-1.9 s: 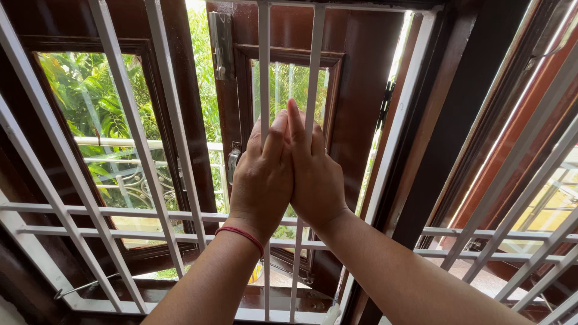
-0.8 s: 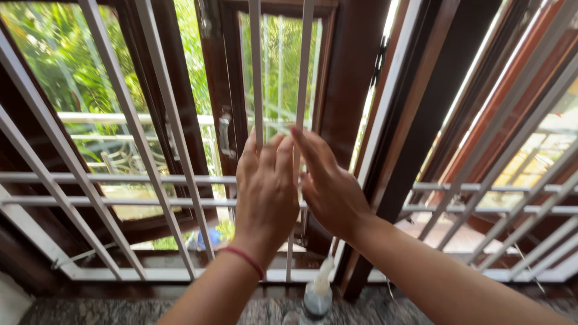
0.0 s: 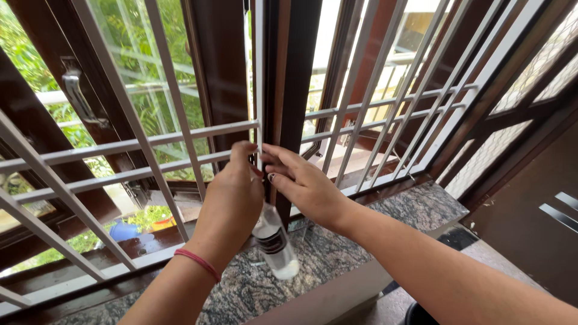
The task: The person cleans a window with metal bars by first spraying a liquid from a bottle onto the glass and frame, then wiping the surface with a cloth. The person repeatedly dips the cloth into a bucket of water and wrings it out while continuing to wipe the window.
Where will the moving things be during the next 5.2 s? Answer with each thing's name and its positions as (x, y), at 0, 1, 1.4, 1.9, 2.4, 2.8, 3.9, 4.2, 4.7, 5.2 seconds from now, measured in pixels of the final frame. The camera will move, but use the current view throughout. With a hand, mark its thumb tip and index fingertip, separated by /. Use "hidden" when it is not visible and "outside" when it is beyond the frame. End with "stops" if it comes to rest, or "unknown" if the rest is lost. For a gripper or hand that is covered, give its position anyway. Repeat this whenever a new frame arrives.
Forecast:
clear spray bottle with black label: (273, 242) (324, 235) (257, 257) (183, 278) (159, 273) (222, 233) (160, 262) (82, 274) outside outside
left hand: (254, 177)/(251, 148) (288, 178)/(250, 178) (222, 227)/(210, 238) (143, 229)/(144, 230) (109, 234)/(128, 241) (161, 208)/(142, 210) (81, 247)/(88, 244) (7, 250)/(13, 233) outside outside
right hand: (268, 172)/(258, 141) (277, 194)/(270, 209) (205, 212)/(209, 237) (147, 222)/(143, 251) (132, 211)/(134, 239) (192, 184)/(196, 210) (89, 232)/(114, 251) (9, 230)/(43, 251) outside outside

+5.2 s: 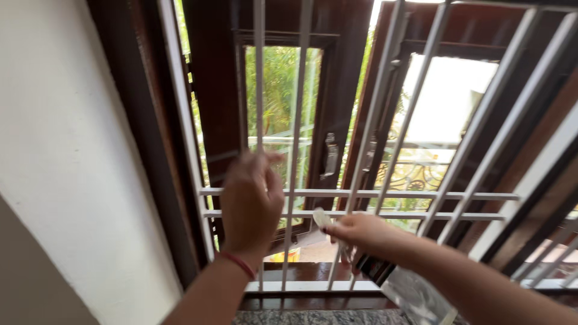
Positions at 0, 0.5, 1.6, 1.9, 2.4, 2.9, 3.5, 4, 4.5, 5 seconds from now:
clear spray bottle with black label: (388, 278) (392, 170) (356, 130) (341, 138) (318, 131) (337, 129) (347, 143) (344, 159) (383, 178) (516, 184)
left hand: (269, 170)/(275, 163) (283, 89)/(287, 92) (299, 110)/(298, 109) (285, 105)/(288, 109) (269, 81)/(268, 75) (294, 81)/(298, 39) (288, 106)/(293, 97) (296, 132)/(303, 137) (287, 115)/(280, 96) (454, 110)/(465, 70)
right hand: (318, 226)/(329, 245) (345, 104)/(345, 131) (317, 82)/(319, 111) (309, 82)/(306, 117) (304, 66)/(298, 94) (306, 61)/(300, 94) (308, 90)/(314, 119) (324, 90)/(318, 123) (394, 115)/(372, 127) (550, 105)/(500, 125)

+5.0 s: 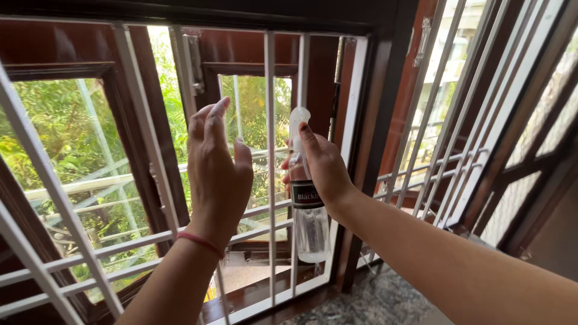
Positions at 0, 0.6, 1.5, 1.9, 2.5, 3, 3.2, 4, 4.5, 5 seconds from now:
clear spray bottle with black label: (308, 199) (345, 184) (314, 143) (289, 120) (285, 121) (314, 143) (326, 157) (309, 191) (314, 191) (352, 203)
left hand: (234, 142)/(226, 103) (244, 152)/(207, 141) (216, 162)/(202, 173) (212, 160)/(200, 171) (214, 153)/(205, 159) (219, 150)/(208, 156) (216, 155)/(204, 166) (210, 170)/(203, 182) (212, 168)/(204, 179) (233, 160)/(195, 162)
right hand: (306, 125)/(288, 146) (354, 116)/(325, 133) (262, 106)/(271, 132) (242, 74)/(251, 106) (235, 75)/(241, 91) (256, 123)/(276, 143) (271, 144)/(290, 165) (251, 178)/(265, 202) (256, 191)/(283, 206) (307, 155)/(312, 182)

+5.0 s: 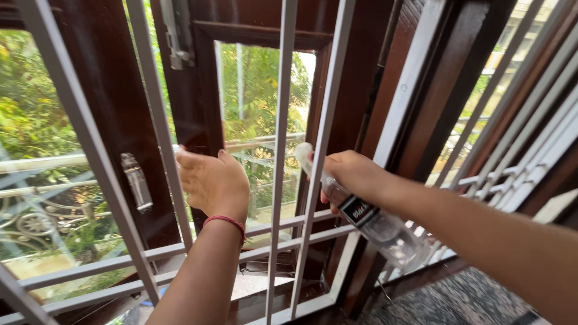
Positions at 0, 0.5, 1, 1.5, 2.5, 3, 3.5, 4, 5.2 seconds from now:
clear spray bottle with black label: (366, 218) (379, 310) outside outside outside outside outside outside outside
left hand: (222, 149)/(175, 149) (263, 180)/(244, 156) (353, 320)/(324, 291) (339, 282)/(344, 290) outside outside outside outside outside
right hand: (313, 152)/(317, 185) (357, 235)/(341, 245) (331, 269)/(315, 287) (324, 274)/(316, 281) (305, 267)/(298, 268) (288, 293)/(285, 290) (286, 280)/(287, 287) outside/(238, 320) outside/(210, 307)

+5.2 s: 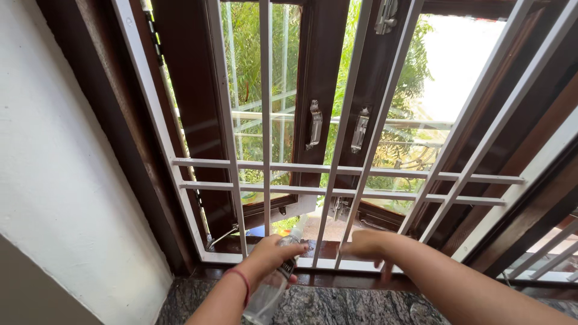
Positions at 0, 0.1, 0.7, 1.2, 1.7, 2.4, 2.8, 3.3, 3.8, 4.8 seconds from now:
clear spray bottle with black label: (274, 282) (266, 283) (213, 308) (203, 300) (241, 308) outside outside outside stops
left hand: (302, 247)/(293, 249) (293, 256)/(282, 247) (239, 277)/(234, 260) (232, 260)/(220, 259) (257, 262)/(244, 260) outside outside outside outside outside
right hand: (339, 248)/(355, 244) (332, 266)/(345, 265) (263, 218)/(264, 221) (258, 219)/(260, 226) (291, 251)/(292, 235) outside outside outside outside outside

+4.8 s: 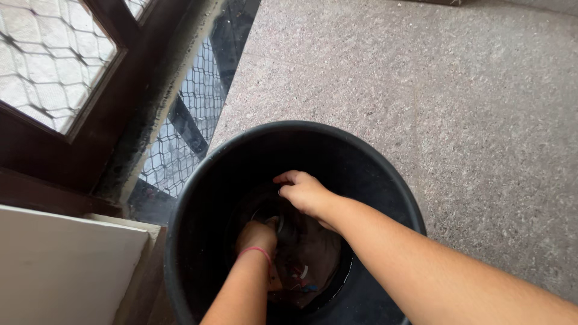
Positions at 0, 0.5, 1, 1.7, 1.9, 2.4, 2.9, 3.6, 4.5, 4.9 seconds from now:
small steel cup: (272, 224) (282, 225) (303, 228) hidden hidden hidden hidden hidden hidden hidden
left hand: (271, 218)/(266, 231) (262, 213)/(262, 217) (283, 206)/(289, 208) (388, 26)/outside unknown
right hand: (279, 190)/(271, 177) (286, 195)/(278, 179) (320, 264)/(285, 175) outside unknown

